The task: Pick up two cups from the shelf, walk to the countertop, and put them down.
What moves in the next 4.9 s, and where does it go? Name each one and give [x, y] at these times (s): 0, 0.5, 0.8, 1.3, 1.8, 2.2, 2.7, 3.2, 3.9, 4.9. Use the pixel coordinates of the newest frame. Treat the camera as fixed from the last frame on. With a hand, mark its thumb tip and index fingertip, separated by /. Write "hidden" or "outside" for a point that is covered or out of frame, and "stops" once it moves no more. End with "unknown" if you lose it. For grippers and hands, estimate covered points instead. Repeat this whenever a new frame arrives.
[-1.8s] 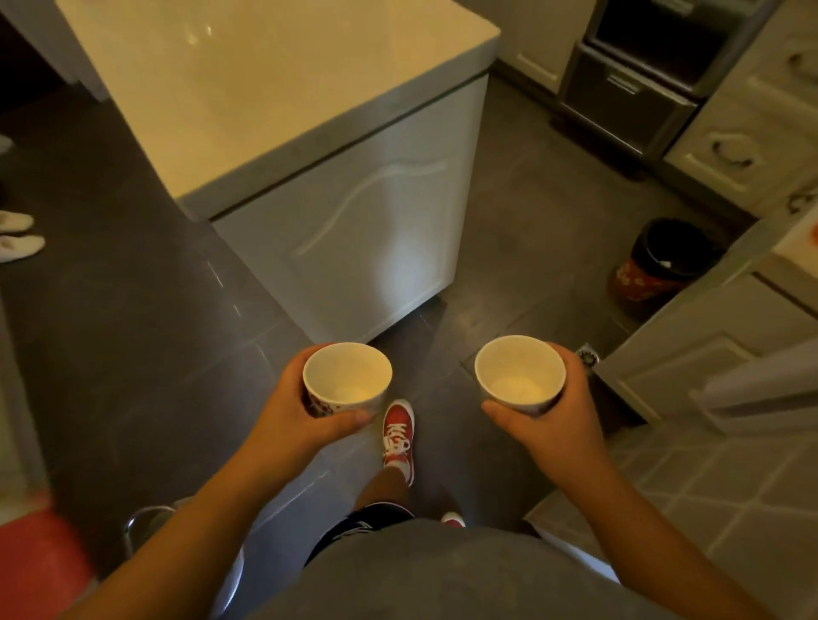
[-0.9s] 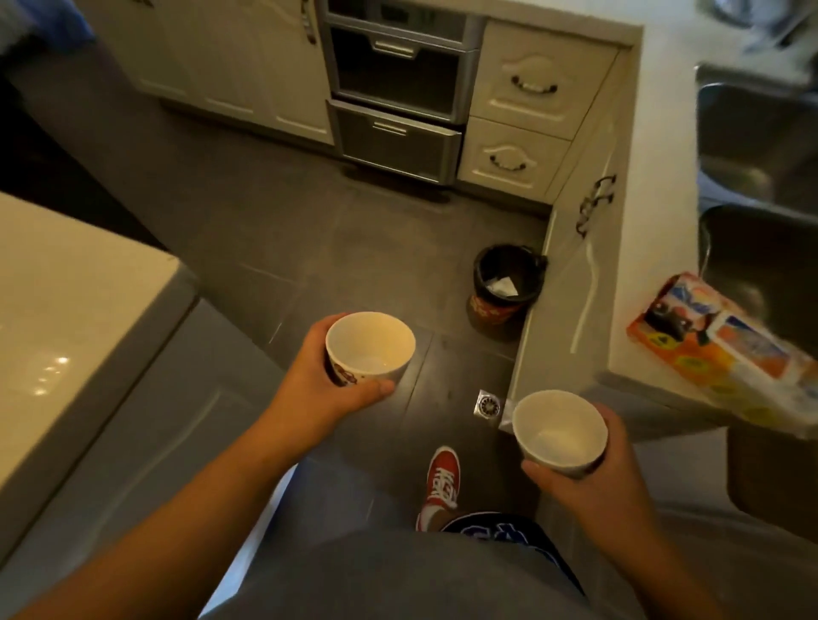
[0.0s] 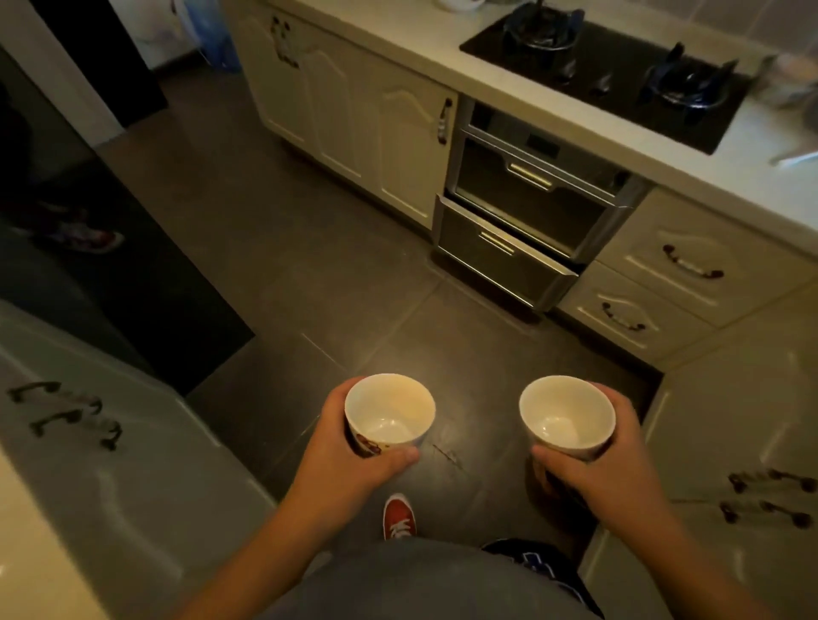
white handleless cup with dark red cartoon print: [389, 414] [432, 227] [381, 191] [275, 135] [257, 51] [218, 9] outside outside outside outside
white handleless cup with pale cartoon print: [566, 418] [571, 281] [497, 177] [375, 99] [362, 62] [298, 12] outside outside outside outside
left hand: [419, 455]/[376, 382] [454, 246]/[420, 201] [408, 200]/[367, 173] [297, 147]/[260, 115] [274, 55]/[247, 38] [236, 10]/outside outside outside outside outside
right hand: [528, 457]/[583, 385] [546, 308]/[578, 256] [483, 208]/[502, 152] [368, 125]/[373, 78] [354, 84]/[360, 47] [294, 30]/[295, 0] outside outside outside outside

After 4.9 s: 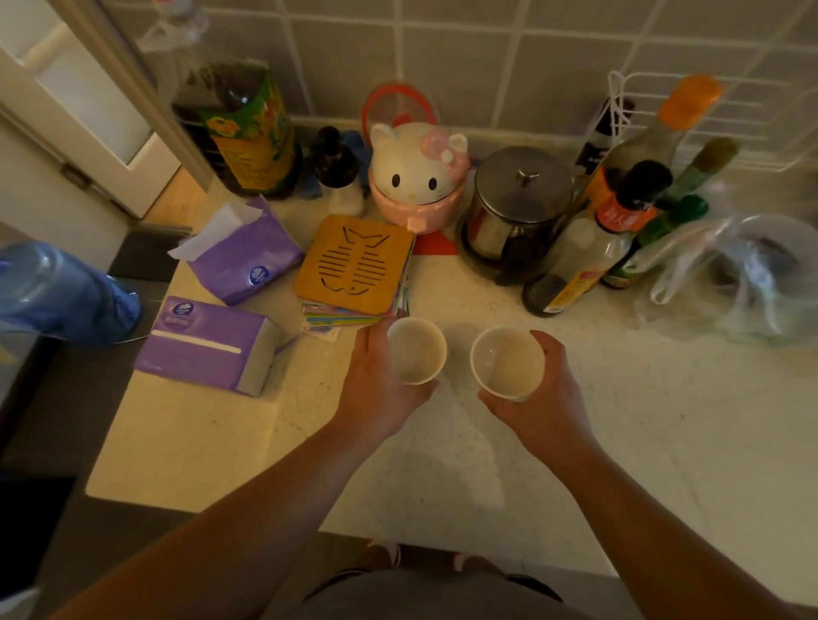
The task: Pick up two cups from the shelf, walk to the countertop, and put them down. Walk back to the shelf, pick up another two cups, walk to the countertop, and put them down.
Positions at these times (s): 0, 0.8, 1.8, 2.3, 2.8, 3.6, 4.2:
left hand: [442, 384]/[399, 314] [444, 385]/[397, 311] [442, 589]/[453, 546] outside outside outside outside
right hand: [475, 395]/[528, 329] [471, 394]/[524, 329] outside/[518, 600] outside outside outside outside

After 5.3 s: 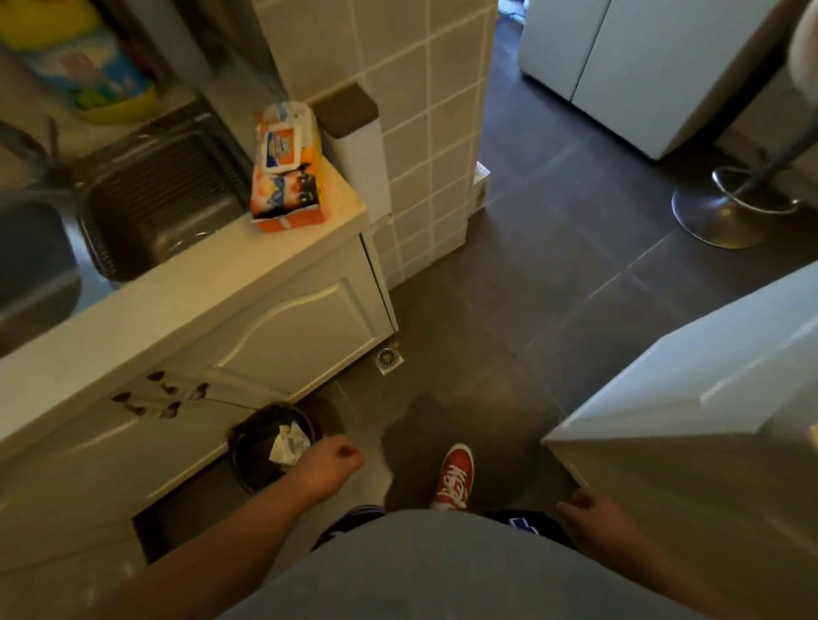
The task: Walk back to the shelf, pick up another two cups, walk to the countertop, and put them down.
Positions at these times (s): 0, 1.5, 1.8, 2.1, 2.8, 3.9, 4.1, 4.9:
left hand: [364, 455]/[360, 459] [549, 140]/[544, 145] [536, 118]/[530, 124] [570, 67]/[560, 78] outside outside outside outside
right hand: [558, 509]/[568, 525] [688, 182]/[694, 191] [676, 110]/[683, 113] [709, 64]/[714, 69] outside outside outside outside

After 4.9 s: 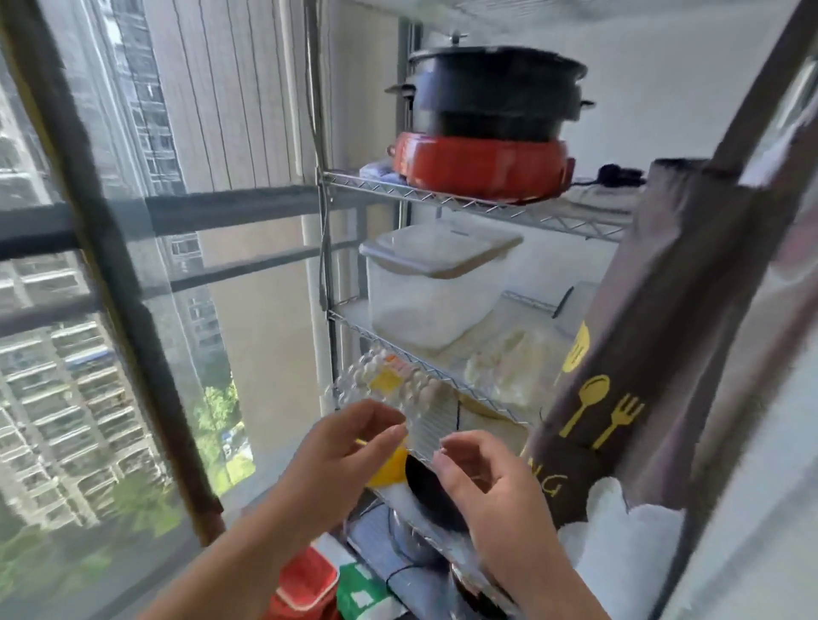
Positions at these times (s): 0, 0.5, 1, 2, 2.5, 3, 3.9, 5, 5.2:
white patterned mug with handle: hidden outside outside hidden hidden outside [482, 7] [441, 558] outside
left hand: [399, 432]/[406, 428] [462, 189]/[467, 181] outside outside unknown
right hand: [434, 461]/[438, 447] [503, 202]/[516, 185] outside outside outside outside outside/[634, 7] outside outside

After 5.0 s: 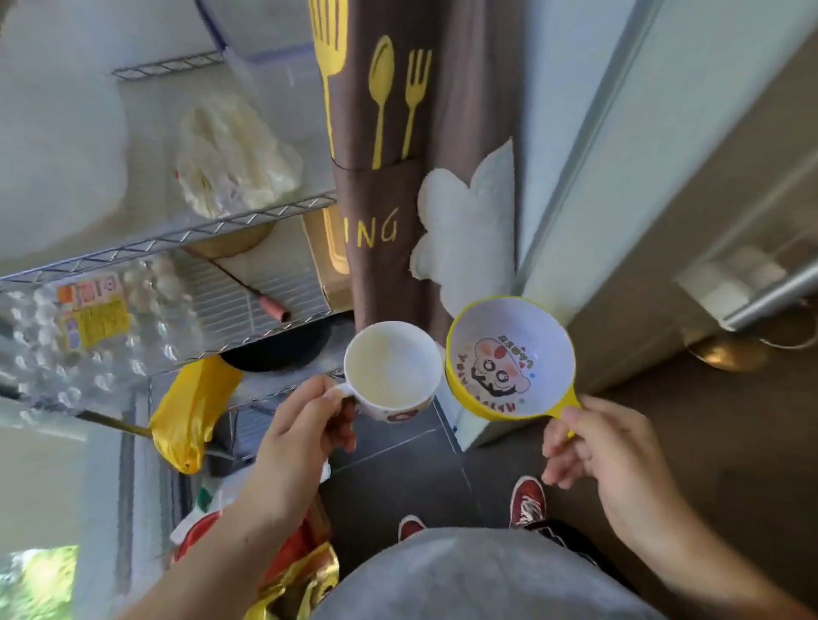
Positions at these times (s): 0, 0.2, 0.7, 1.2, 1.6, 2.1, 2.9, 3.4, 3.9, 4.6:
white patterned mug with handle: [392, 371] [486, 397] outside outside outside outside outside outside hidden hidden
yellow cup with handle and cartoon inside: [510, 359] [608, 405] outside outside outside outside outside outside hidden hidden
left hand: [336, 396]/[352, 412] [428, 409]/[431, 427] [770, 451]/[764, 468] outside outside outside outside outside unknown
right hand: [560, 410]/[552, 447] [650, 478]/[647, 507] outside outside outside outside outside outside unknown

